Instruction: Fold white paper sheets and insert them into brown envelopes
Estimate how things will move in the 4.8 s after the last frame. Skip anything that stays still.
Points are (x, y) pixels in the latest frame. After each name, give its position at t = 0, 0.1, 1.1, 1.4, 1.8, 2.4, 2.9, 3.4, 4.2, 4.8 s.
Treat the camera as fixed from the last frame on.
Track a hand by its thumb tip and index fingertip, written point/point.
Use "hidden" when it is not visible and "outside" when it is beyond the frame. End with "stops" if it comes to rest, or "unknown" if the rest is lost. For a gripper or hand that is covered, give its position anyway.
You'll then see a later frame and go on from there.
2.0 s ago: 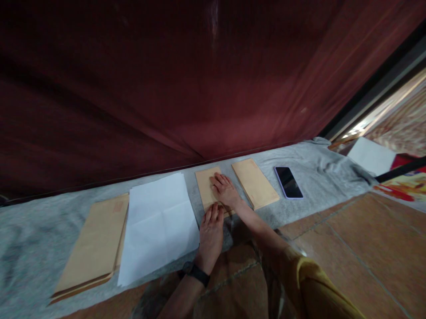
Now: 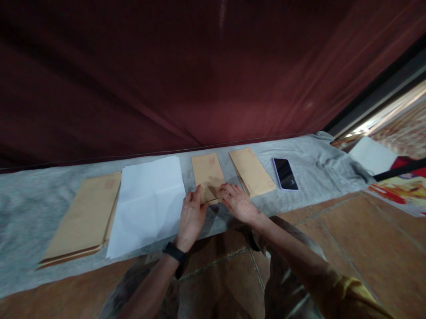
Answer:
brown envelope: (208, 175) (209, 176) (210, 174) (210, 166) (212, 160) (206, 169) (206, 167) (218, 142) (203, 171) (212, 174)
left hand: (203, 204)/(201, 186) (203, 203)/(200, 186) (209, 199)/(197, 180) (205, 188)/(195, 175) (209, 189)/(202, 181) (209, 194)/(206, 185) (208, 194)/(205, 186) (207, 187)/(201, 181) (208, 189)/(208, 187) (207, 192)/(206, 185)
right hand: (224, 200)/(217, 194) (219, 205)/(214, 202) (212, 206)/(211, 201) (221, 191)/(218, 190) (225, 180)/(229, 183) (221, 187)/(226, 188) (222, 187)/(226, 188) (236, 172)/(233, 171) (206, 207)/(203, 197) (216, 200)/(215, 196)

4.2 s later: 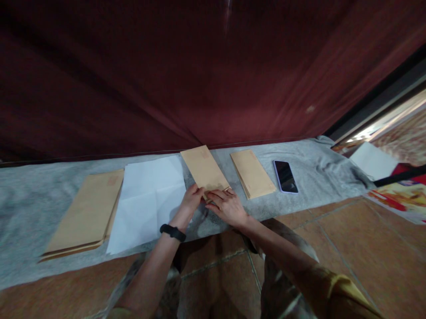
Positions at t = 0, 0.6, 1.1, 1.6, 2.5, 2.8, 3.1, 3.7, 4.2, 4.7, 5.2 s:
brown envelope: (204, 171) (213, 174) (213, 175) stops
left hand: (209, 189)/(209, 187) (208, 191)/(206, 185) (208, 199)/(205, 185) (206, 199)/(205, 185) (205, 199)/(205, 185) (206, 199)/(205, 185) (207, 198)/(209, 185) (226, 211)/(229, 197) (223, 214)/(222, 196) (221, 217)/(215, 197) (220, 217)/(215, 197)
right hand: (207, 207)/(204, 196) (216, 200)/(215, 196) (221, 197)/(219, 186) (230, 194)/(224, 184) (224, 195)/(224, 181) (229, 193)/(225, 181) (230, 194)/(225, 183) (231, 193)/(224, 183) (234, 198)/(223, 185) (231, 196)/(222, 185) (222, 211)/(218, 198)

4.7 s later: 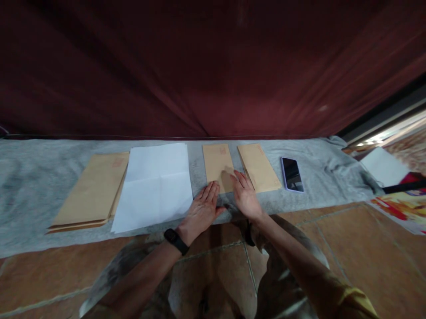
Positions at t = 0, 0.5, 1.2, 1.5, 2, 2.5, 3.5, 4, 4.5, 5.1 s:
brown envelope: (219, 167) (220, 168) (220, 169) (220, 169) (220, 169) (220, 168) (220, 167) (221, 165) (237, 154) (216, 165)
left hand: (224, 208)/(219, 188) (223, 208)/(219, 188) (226, 211)/(227, 195) (227, 210)/(227, 194) (228, 209)/(226, 193) (221, 204)/(217, 194) (210, 192)/(208, 177) (216, 189)/(213, 176) (220, 183)/(216, 180) (213, 189)/(211, 179)
right hand: (236, 189)/(228, 176) (225, 203)/(223, 190) (230, 200)/(229, 189) (230, 201)/(226, 190) (232, 201)/(232, 189) (235, 199)/(235, 189) (229, 202)/(223, 191) (226, 196)/(223, 188) (246, 172)/(245, 179) (233, 186)/(234, 184)

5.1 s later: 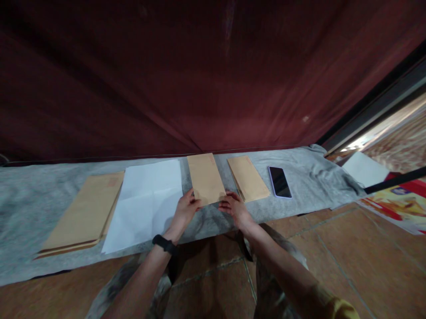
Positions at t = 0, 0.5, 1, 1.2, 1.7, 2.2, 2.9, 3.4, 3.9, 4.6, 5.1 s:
left hand: (204, 202)/(203, 192) (197, 201)/(197, 187) (205, 213)/(214, 200) (207, 216)/(214, 201) (215, 223)/(210, 204) (208, 217)/(203, 204) (209, 213)/(207, 200) (203, 212)/(201, 201) (197, 214)/(198, 201) (200, 207)/(204, 194) (202, 202)/(195, 189)
right hand: (223, 197)/(225, 195) (218, 212)/(207, 203) (218, 213)/(209, 203) (219, 214)/(209, 204) (223, 213)/(214, 204) (225, 211)/(218, 203) (214, 209)/(210, 199) (219, 205)/(218, 193) (220, 204)/(218, 194) (222, 195)/(221, 189) (223, 194)/(225, 186)

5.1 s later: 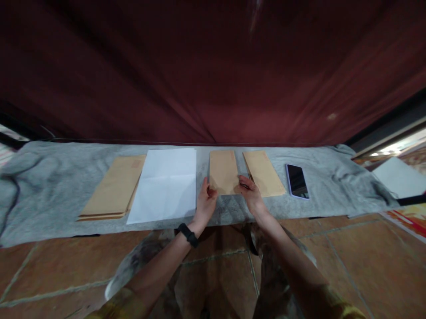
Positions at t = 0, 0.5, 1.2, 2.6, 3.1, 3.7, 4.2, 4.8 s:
brown envelope: (224, 171) (222, 171) (233, 164) (265, 171) (264, 171) (263, 171) (262, 170) (264, 173)
left hand: (216, 191)/(209, 178) (220, 190)/(217, 182) (224, 188)/(219, 179) (228, 195)/(226, 192) (229, 196)/(228, 194) (230, 196)/(229, 195) (238, 197)/(239, 193) (193, 210)/(192, 188)
right hand: (237, 186)/(239, 179) (238, 184)/(240, 179) (246, 182)/(248, 187) (278, 188)/(290, 183) (276, 188)/(284, 184) (278, 189)/(280, 182) (268, 180)/(269, 171) (224, 194)/(216, 189)

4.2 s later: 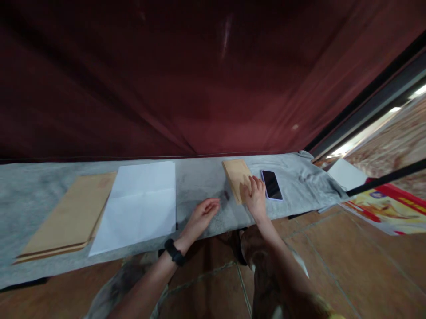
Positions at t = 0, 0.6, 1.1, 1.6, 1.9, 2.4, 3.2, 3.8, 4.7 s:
white paper sheet: (140, 202) (140, 202) (140, 202) (140, 201) (141, 200) (139, 196) (189, 200) (190, 198) (205, 202)
left hand: (219, 206)/(220, 203) (173, 227)/(172, 203) (159, 239)/(161, 210) (160, 237)/(162, 210) (159, 234)/(161, 210) (154, 216)/(160, 211) (161, 201)/(155, 192) (168, 195)/(168, 197) (172, 206)/(184, 201)
right hand: (246, 187)/(246, 178) (206, 206)/(197, 201) (182, 219)/(177, 216) (177, 228)/(174, 225) (176, 228)/(172, 224) (180, 215)/(178, 216) (209, 193)/(209, 191) (215, 186)/(214, 185) (225, 191)/(223, 187)

